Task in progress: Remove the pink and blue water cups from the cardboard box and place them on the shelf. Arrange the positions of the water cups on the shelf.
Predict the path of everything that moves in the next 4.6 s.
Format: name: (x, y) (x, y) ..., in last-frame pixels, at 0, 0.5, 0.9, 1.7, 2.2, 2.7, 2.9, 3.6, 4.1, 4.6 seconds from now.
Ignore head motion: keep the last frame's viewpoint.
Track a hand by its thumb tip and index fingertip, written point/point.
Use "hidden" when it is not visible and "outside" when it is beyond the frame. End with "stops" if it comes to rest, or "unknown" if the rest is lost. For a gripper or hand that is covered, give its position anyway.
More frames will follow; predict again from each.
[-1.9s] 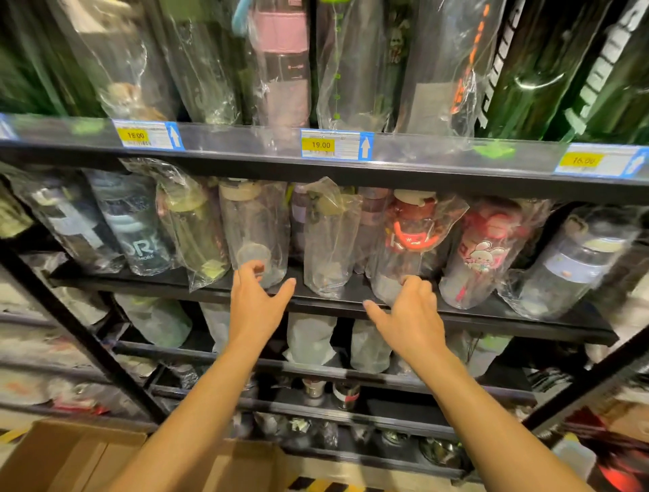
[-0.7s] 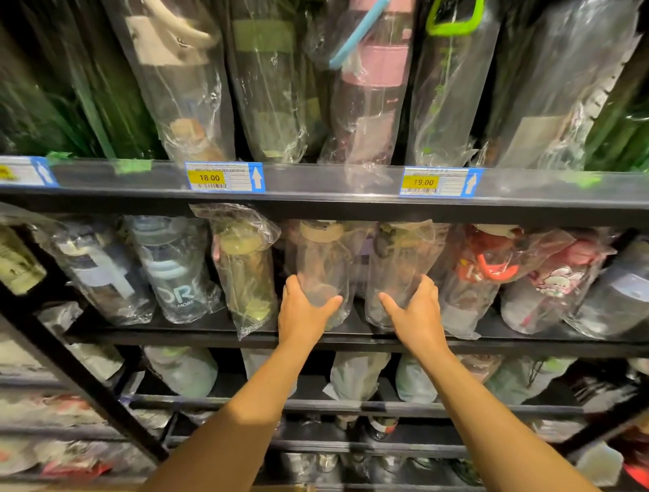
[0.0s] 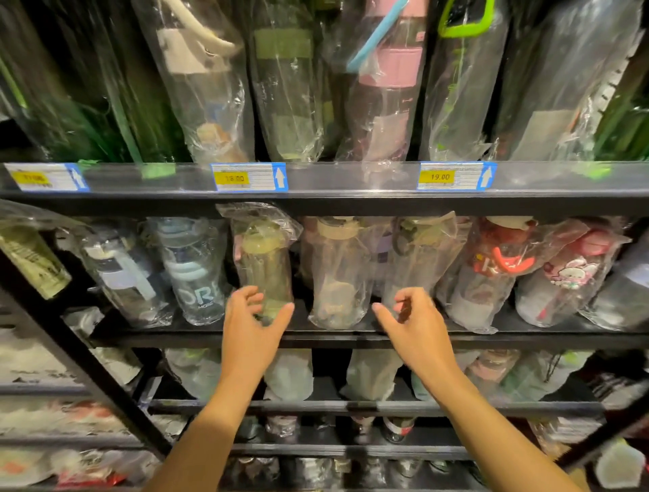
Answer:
small yellow-green wrapped bottle: (266, 272) (263, 273) (266, 274) (269, 276) (251, 277) stops
blue lettered wrapped bottle: (193, 270) (186, 265) (192, 266) (199, 268) (193, 271) (199, 270) (201, 270) (198, 271) (204, 280) (204, 280)
wrapped bottle with lavender band: (124, 276) (124, 276) (124, 276) (124, 276) (124, 276) (130, 273) (134, 275) (126, 274) (90, 268) (90, 268)
left hand: (290, 304)/(258, 287) (199, 286)/(152, 268) (210, 284)/(178, 279) (214, 291)/(182, 273) (141, 301)/(98, 293) (150, 288)/(115, 280) (154, 290)/(118, 282) (134, 299)/(98, 274) (33, 255)/(26, 226) outside
right hand: (376, 306)/(396, 302) (241, 301)/(293, 266) (245, 289)/(290, 272) (252, 293)/(298, 271) (192, 310)/(233, 289) (178, 298)/(217, 284) (182, 300)/(214, 284) (184, 298)/(232, 271) (111, 262)/(159, 227) (28, 95)/(116, 46)

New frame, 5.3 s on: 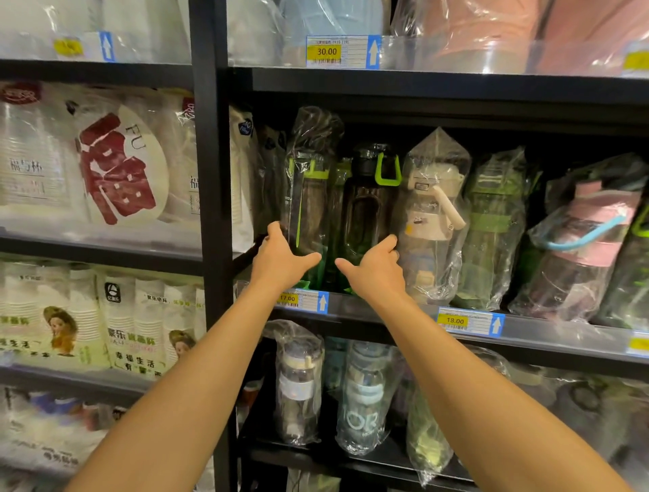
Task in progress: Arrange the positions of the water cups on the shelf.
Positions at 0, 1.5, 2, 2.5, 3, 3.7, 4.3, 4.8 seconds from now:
tall wrapped green bottle with lime strap: (307, 213) (293, 219) stops
wrapped bottle with green band and lid: (490, 235) (490, 235) (487, 235) (482, 237) (505, 240) stops
left hand: (320, 254)/(277, 224) (427, 241)/(394, 194) (462, 266)/(400, 227) (447, 268)/(398, 242) (453, 270)/(411, 246) (552, 278)/(503, 237) (623, 292)/(543, 263) (608, 283)/(533, 256)
right hand: (339, 258)/(394, 236) (444, 261)/(473, 240) (470, 261)/(514, 251) (466, 260)/(502, 255) (484, 274)/(521, 262) (566, 301)/(595, 278) (641, 282)/outside (628, 284)/outside

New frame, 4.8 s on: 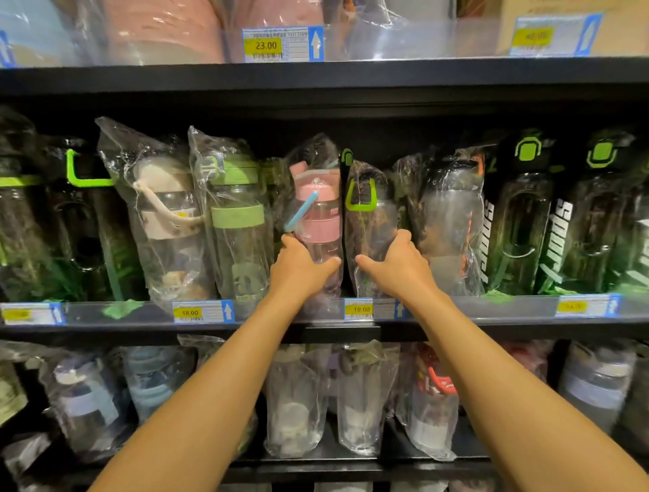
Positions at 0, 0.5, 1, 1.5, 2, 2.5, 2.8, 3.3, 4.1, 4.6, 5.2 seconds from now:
dark green sport bottle with lime latch: (586, 218) (586, 218) (586, 218) (586, 218) (586, 218) (586, 218) (586, 218) (586, 218) (586, 218) (591, 208) (599, 207)
left hand: (338, 256)/(287, 238) (333, 261)/(285, 242) (328, 271)/(287, 237) (426, 277)/(405, 246) (484, 260)/(417, 226) (470, 262)/(414, 233) (472, 263)/(415, 232) (516, 277)/(470, 233) (621, 255)/(544, 217) (618, 260)/(557, 223) (626, 264)/(565, 225)
right hand: (357, 255)/(394, 239) (362, 262)/(393, 242) (355, 264)/(398, 242) (449, 279)/(486, 260) (500, 256)/(558, 222) (493, 264)/(534, 227) (498, 264)/(542, 227) (544, 280)/(575, 255) (645, 256)/outside (636, 261)/outside outside

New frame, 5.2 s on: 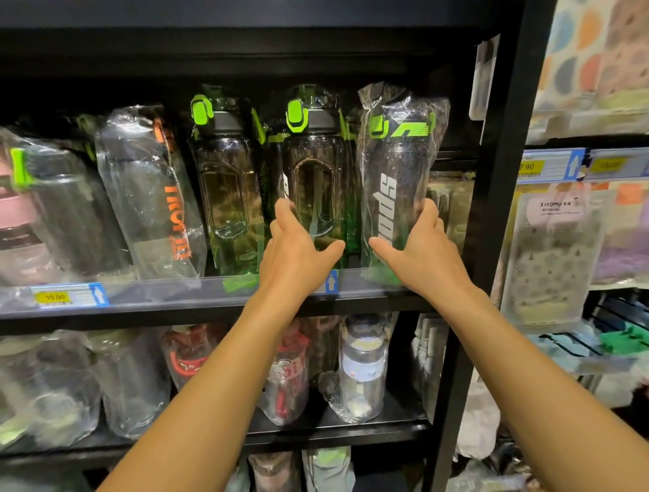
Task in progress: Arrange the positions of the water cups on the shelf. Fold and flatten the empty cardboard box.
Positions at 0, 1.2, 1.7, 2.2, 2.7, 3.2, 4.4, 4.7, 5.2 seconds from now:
left hand: (341, 239)/(291, 198) outside outside outside outside outside outside outside outside
right hand: (371, 238)/(421, 197) outside outside outside outside outside outside outside outside

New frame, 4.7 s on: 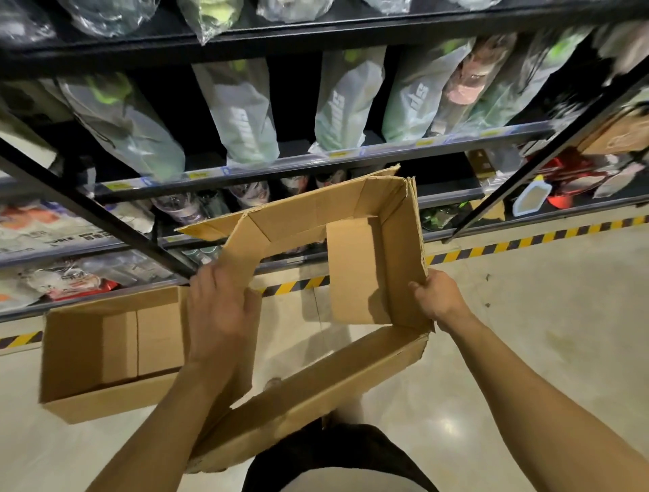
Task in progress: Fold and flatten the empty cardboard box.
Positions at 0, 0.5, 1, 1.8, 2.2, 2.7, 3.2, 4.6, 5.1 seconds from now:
cardboard box with yellow and white print: (314, 304) (297, 327) (340, 315) (370, 305) (408, 277) (389, 257) (421, 232) (356, 339) (342, 324)
left hand: (252, 290)/(232, 265) (347, 295)/(328, 279) (369, 301)/(365, 288) (385, 275)/(379, 260) (405, 345)/(404, 292) (408, 277)/(423, 253) (422, 254)/(410, 208) (346, 296)/(354, 291) (351, 287)/(352, 276)
right hand: (409, 279)/(412, 273) (416, 286)/(412, 278) (415, 271)/(413, 272) (426, 268)/(425, 271) (434, 266)/(428, 262) (479, 273)/(485, 281) (565, 257)/(540, 258) (401, 358)/(397, 365) (383, 346)/(379, 350)

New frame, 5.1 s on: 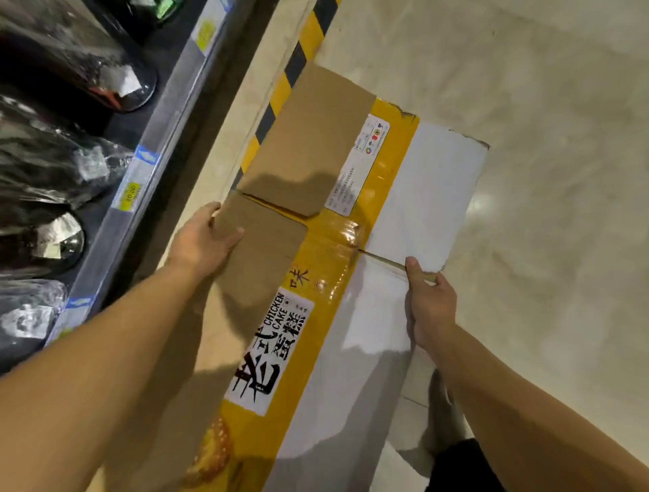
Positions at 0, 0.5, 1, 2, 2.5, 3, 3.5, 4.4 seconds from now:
cardboard box with yellow and white print: (314, 279) (317, 265) (317, 263) (330, 231) stops
left hand: (243, 231)/(225, 211) (209, 362)/(170, 346) (197, 362)/(165, 347) unknown
right hand: (412, 256)/(410, 268) (388, 275)/(407, 277) (359, 337)/(396, 323) unknown

